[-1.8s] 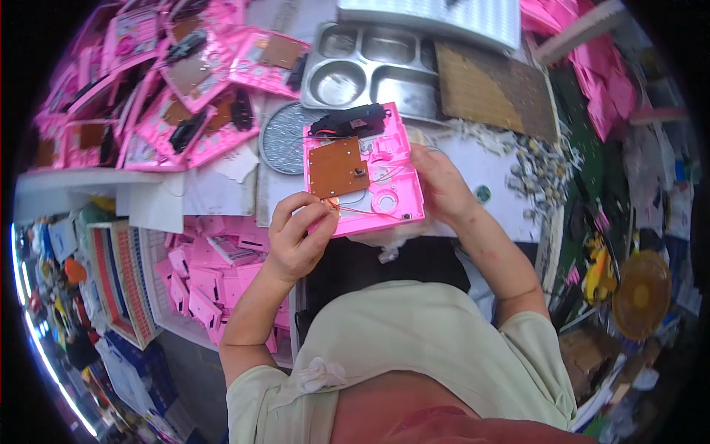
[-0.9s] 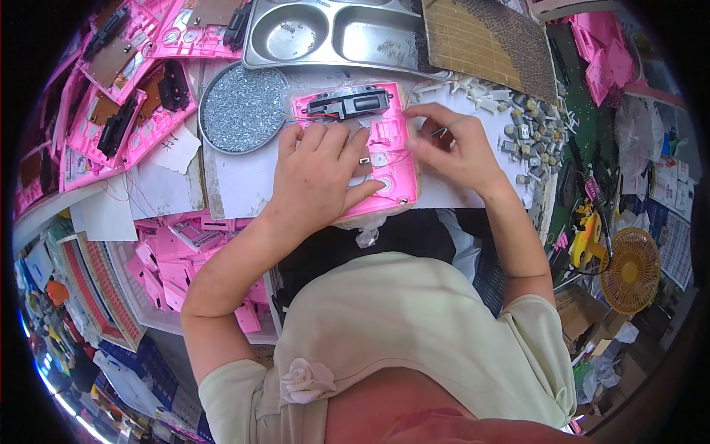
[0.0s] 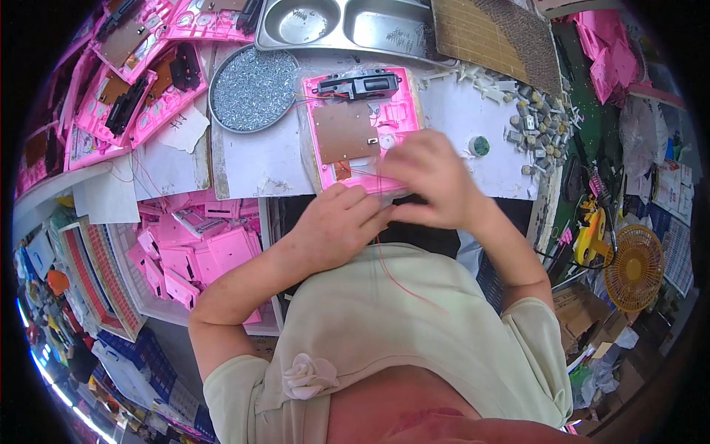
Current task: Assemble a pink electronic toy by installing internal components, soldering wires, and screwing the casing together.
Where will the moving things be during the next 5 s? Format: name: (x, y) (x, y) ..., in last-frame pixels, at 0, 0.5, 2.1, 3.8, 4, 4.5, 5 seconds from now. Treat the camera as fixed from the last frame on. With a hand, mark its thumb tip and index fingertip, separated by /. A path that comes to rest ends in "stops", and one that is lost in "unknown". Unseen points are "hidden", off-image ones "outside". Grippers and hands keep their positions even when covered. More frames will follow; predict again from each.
white plastic latch: hidden hidden hidden (483, 89) (497, 102) (509, 120) (495, 130)
left hand: (376, 227)/(385, 213) (342, 240)/(338, 232) (349, 203)/(355, 173) (343, 110)/(343, 94) (400, 40)/(409, 36) (372, 12)/(378, 10) (360, 28)/(352, 19)
right hand: (391, 214)/(385, 160) (344, 211)/(340, 191) unknown

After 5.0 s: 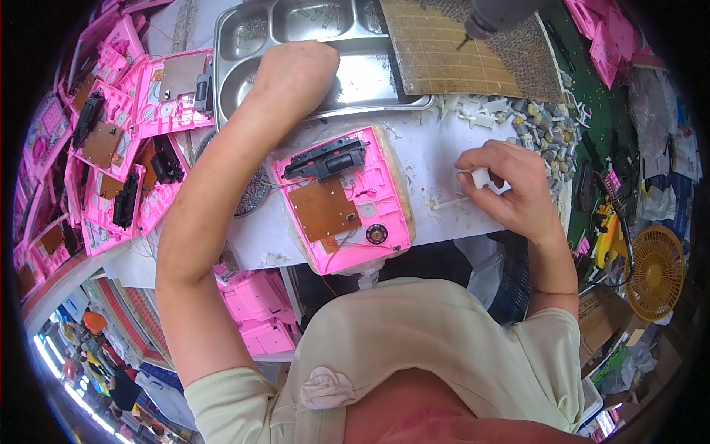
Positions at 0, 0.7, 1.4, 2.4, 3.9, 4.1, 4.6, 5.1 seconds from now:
white plastic latch: (480, 178) (394, 254) (471, 202) (379, 208) hidden hidden (380, 206) (380, 206)
small silver motor: hidden (423, 257) hidden hidden (410, 195) (428, 202) (486, 181) (512, 173)
left hand: (323, 74)/(313, 65) (337, 243)/(334, 235) (378, 201)/(370, 194) (341, 207)/(336, 203) (412, 211)/(400, 194) (426, 199)/(420, 209) (441, 14)/(423, 9) (453, 2)/(457, 5)
right hand: (468, 181)/(463, 163) (404, 260)/(399, 244) (494, 209)/(458, 185) (403, 213)/(392, 200) (425, 206)/(425, 178) (436, 216)/(439, 195) (500, 193)/(502, 185) (524, 199)/(527, 188)

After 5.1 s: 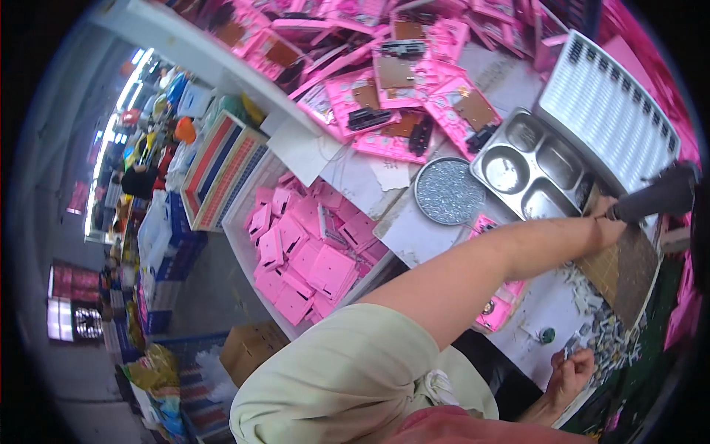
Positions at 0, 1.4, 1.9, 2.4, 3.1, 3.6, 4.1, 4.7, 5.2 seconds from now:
small silver motor: (574, 345) (551, 336) (507, 322) (497, 321) (486, 321) (535, 297) (514, 278) stops
left hand: (621, 220)/(622, 223) (475, 302)/(483, 300) (480, 326)/(492, 308) (481, 321)/(489, 311) (472, 317)/(479, 309) (491, 298)/(501, 291) (476, 246)/(481, 235) (468, 265)/(471, 259) (467, 254)/(471, 246)
right hand: (568, 364)/(572, 364) (549, 346)/(557, 324) (506, 335)/(507, 305) (491, 331)/(511, 302) (490, 333)/(494, 322) (526, 304)/(543, 290) (512, 285)/(523, 276) (512, 280)/(520, 274) (493, 266)/(496, 257)

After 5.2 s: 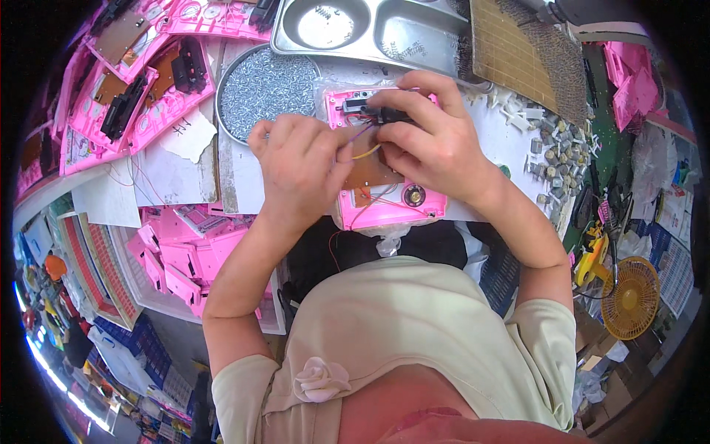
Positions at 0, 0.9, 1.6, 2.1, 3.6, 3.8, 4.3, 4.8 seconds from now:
black soldering iron: (608, 225) (608, 225) (608, 225) (605, 272) (504, 206) (503, 205) (501, 213) (506, 211)
left hand: (346, 149)/(344, 139) (403, 136)/(404, 129) (392, 137)/(396, 132) (404, 146)/(401, 141) (413, 149)/(412, 142) stops
right hand: (391, 144)/(388, 132) (433, 141)/(432, 128) (602, 263)/(599, 254) (608, 295)/(610, 286) (476, 202)/(491, 186) (474, 199)/(491, 184) (475, 205)/(495, 195) (481, 205)/(500, 196)

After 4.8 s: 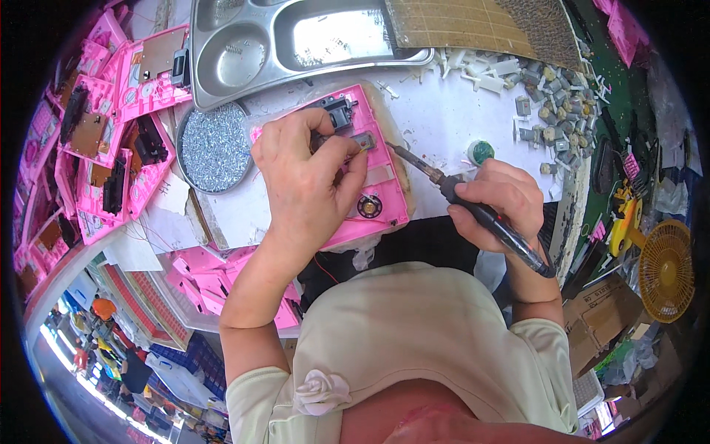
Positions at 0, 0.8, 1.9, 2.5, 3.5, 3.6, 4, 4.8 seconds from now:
pink toy casing with circuit board: (336, 168) (336, 168) (336, 168) (336, 168) (337, 171) (335, 170) (322, 178) (322, 178)
black soldering iron: (473, 206) (465, 198) (458, 200) (460, 203) (476, 199) (479, 198) (457, 195) (353, 104)
left hand: (355, 159)/(349, 152) (355, 151)/(351, 144) (357, 151)/(356, 140) (356, 150)/(355, 142) (331, 161)/(317, 133) (312, 163)/(293, 134) (276, 162)/(268, 162) (312, 150)/(309, 144)
right hand: (448, 201)/(461, 189) (436, 191)/(448, 176) (436, 200)/(437, 189) (437, 197)/(439, 192) (456, 189)/(462, 185) (458, 188)/(465, 183) (442, 183)/(454, 172) (324, 138)/(301, 76)

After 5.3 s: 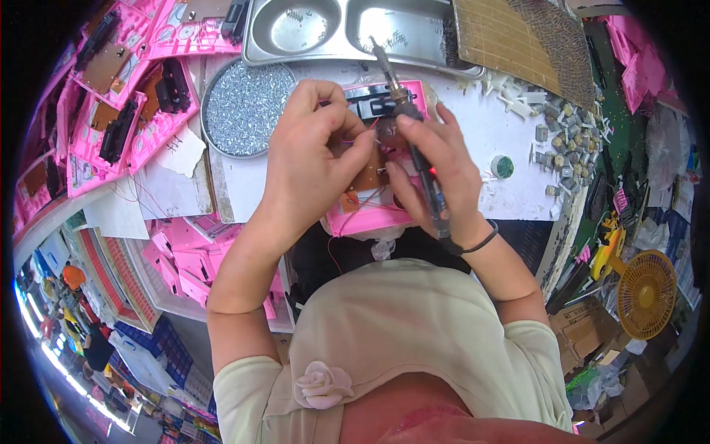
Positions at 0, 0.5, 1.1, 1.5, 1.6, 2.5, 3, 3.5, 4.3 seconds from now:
black soldering iron: (416, 142) (478, 189) (455, 188) (456, 189) (460, 191) (453, 180) (456, 181) (477, 188) (519, 192)
left hand: (365, 134)/(353, 130) (361, 130)/(352, 130) (361, 130)/(351, 128) (360, 129)/(350, 128) (359, 129)/(350, 128) (362, 130)/(350, 127) (365, 128)/(352, 128) (364, 127)/(351, 128) (388, 191)/(402, 179)
right hand: (391, 167)/(398, 123) (456, 186)/(467, 167) (436, 183)/(438, 169) (438, 187)/(438, 173) (442, 186)/(444, 173) (438, 176)/(436, 160) (440, 180)/(438, 163) (457, 185)/(464, 168) (499, 184)/(511, 169)

